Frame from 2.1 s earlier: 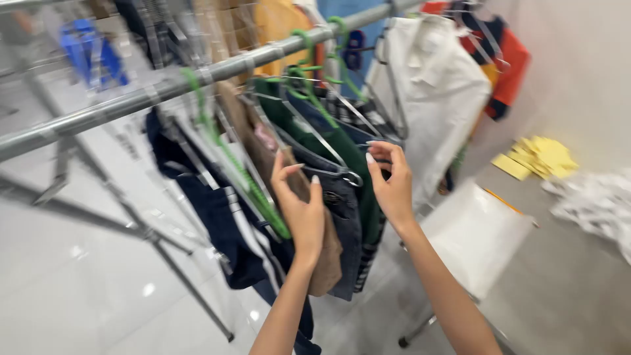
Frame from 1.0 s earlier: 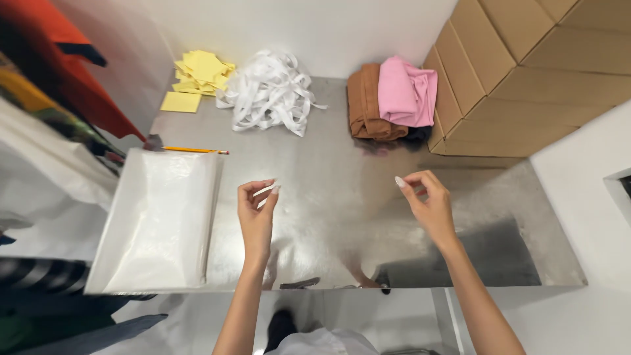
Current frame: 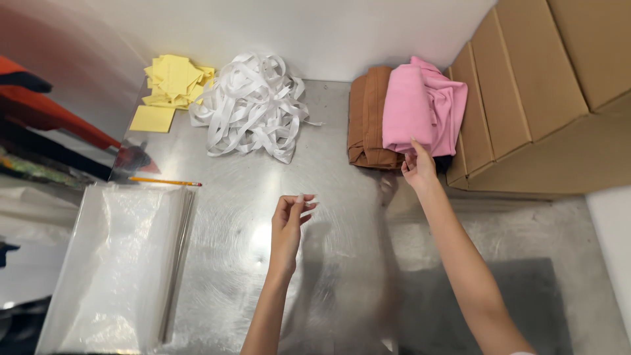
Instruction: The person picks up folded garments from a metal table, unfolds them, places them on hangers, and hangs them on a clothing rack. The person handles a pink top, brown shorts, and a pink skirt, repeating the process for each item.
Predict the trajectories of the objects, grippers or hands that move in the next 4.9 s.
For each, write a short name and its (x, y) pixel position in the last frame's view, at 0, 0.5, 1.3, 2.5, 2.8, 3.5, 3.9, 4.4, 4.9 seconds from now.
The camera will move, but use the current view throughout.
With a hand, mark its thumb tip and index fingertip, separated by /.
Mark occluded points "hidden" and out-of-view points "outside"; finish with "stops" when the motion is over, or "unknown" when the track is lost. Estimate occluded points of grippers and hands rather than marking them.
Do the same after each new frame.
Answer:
pink printed top: (412, 110) (392, 185) (334, 282) outside outside outside outside outside outside
left hand: (301, 195)/(307, 203) (341, 204)/(331, 208) (271, 299)/(273, 285) outside outside outside outside outside outside
right hand: (409, 138)/(416, 149) (382, 221)/(382, 213) (281, 308)/(292, 278) outside outside outside outside outside outside

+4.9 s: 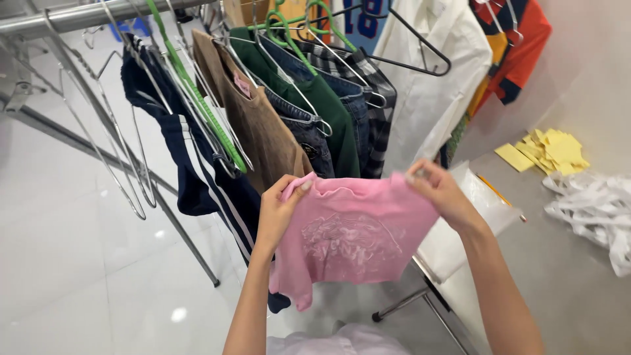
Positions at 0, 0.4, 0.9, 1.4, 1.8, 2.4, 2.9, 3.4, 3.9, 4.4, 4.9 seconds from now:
pink printed top: (350, 232) (325, 221) (294, 234) (272, 218) (288, 222) outside outside outside outside outside outside
silver wire hanger: (222, 104) (222, 104) (222, 104) (223, 86) (242, 81) (383, 218) outside outside outside outside outside
left hand: (309, 186)/(308, 190) (296, 189)/(295, 188) (268, 196)/(272, 194) (255, 184)/(261, 181) (263, 185)/(269, 190) (430, 299)/(429, 308) outside outside (438, 332)/(442, 337) outside outside
right hand: (407, 186)/(403, 181) (297, 181)/(284, 166) (249, 152)/(239, 147) (263, 139)/(271, 152) (285, 137)/(294, 150) (447, 328)/(447, 346) outside outside outside outside outside

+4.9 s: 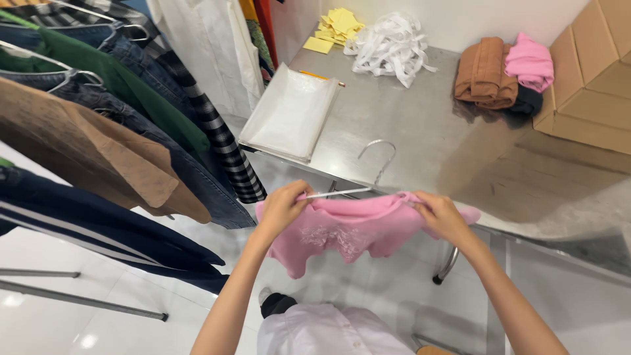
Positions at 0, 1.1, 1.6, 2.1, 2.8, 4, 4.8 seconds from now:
pink printed top: (355, 227) (281, 211) (284, 189) (330, 210) (274, 154) (151, 60) (208, 112)
silver wire hanger: (370, 195) (211, 152) (212, 122) (218, 107) (181, 51) outside outside
left hand: (308, 199)/(310, 197) (217, 163)/(207, 168) (210, 140)/(207, 136) (226, 96)/(226, 90) (167, 85)/(140, 89) outside/(87, 9) (121, 9)/(109, 23)
right hand: (415, 206)/(409, 199) (302, 157)/(306, 165) (303, 147)/(304, 158) (280, 144)/(298, 147) (237, 92)/(239, 99) (116, 11)/(116, 20) (149, 19)/(147, 4)

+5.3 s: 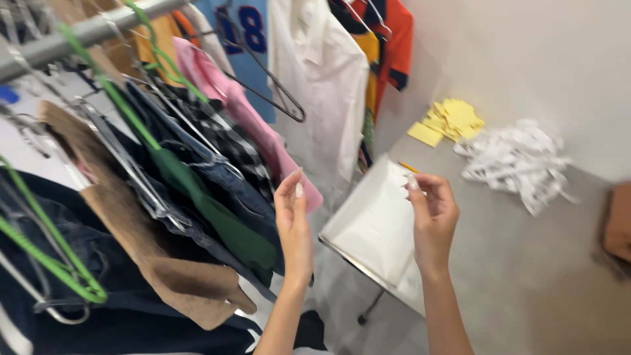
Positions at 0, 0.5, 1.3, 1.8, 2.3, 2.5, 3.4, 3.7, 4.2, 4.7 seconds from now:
rust-brown shirt: (619, 222) (619, 222) (619, 222) (619, 222) outside outside (578, 331) outside outside outside
left hand: (297, 190)/(293, 174) (373, 241)/(377, 239) (588, 305)/(590, 313) outside outside (618, 263)/(607, 265) outside outside outside/(576, 338) outside/(587, 332)
right hand: (411, 185)/(413, 178) (516, 295)/(515, 291) outside outside outside outside outside outside outside outside

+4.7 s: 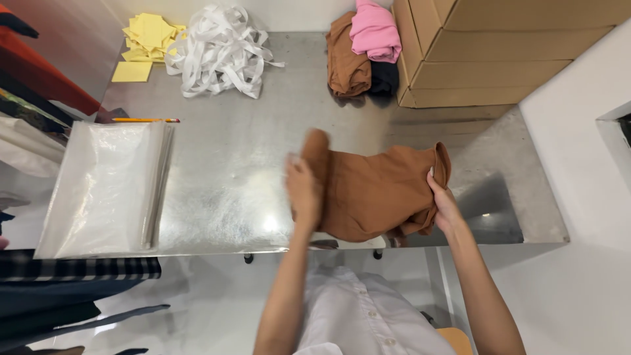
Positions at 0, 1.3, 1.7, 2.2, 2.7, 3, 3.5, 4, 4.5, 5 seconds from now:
rust-brown shirt: (373, 192) (382, 203) (379, 203) (376, 215) (358, 243) (292, 301) outside outside outside outside
left hand: (308, 183)/(298, 164) (259, 208)/(246, 201) (275, 210)/(263, 210) (252, 219)/(252, 224) (248, 254)/(246, 246) (170, 331)/(170, 317) outside outside outside outside
right hand: (424, 166)/(426, 173) (349, 221)/(349, 215) (349, 217)/(351, 215) (300, 214)/(296, 205) (249, 273)/(253, 235) (204, 328)/(199, 300) (220, 326)/(208, 306) (236, 292)/(230, 284) (183, 266)/(197, 257) (54, 298)/(27, 300)

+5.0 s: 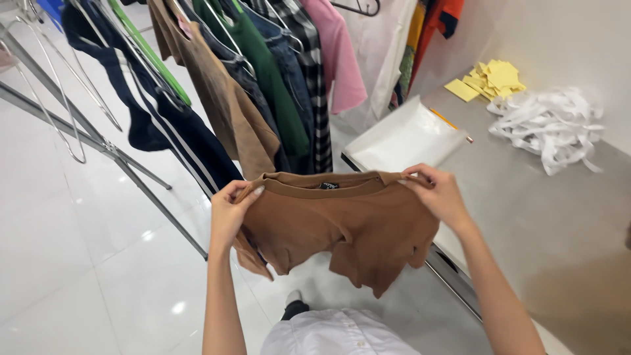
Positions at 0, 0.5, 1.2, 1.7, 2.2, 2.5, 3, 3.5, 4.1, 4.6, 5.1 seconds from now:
rust-brown shirt: (335, 225) (274, 197) (228, 182) (212, 168) (229, 172) (274, 182) (341, 210) (374, 247) (385, 275) (419, 290) (445, 310)
green plastic hanger: (150, 55) (150, 55) (150, 55) (154, 32) (195, 33) (288, 82) (401, 204) (470, 204) (479, 240) (451, 261) (493, 289)
left hand: (265, 190)/(260, 185) (246, 163)/(245, 160) (195, 145)/(207, 151) (178, 143)/(190, 147) (180, 134)/(193, 141) (234, 122)/(244, 131) (341, 163)/(344, 170) (377, 202)/(378, 207) (396, 226)/(397, 233) (397, 222)/(399, 227) (399, 284)/(411, 269)
right hand: (406, 185)/(403, 175) (289, 169)/(278, 163) (201, 106)/(204, 91) (179, 88)/(186, 89) (251, 102)/(252, 112) (332, 161)/(333, 165) (414, 206)/(412, 216) (528, 227)/(520, 258) (509, 244)/(495, 273) (505, 264)/(497, 291) (552, 262)/(556, 302)

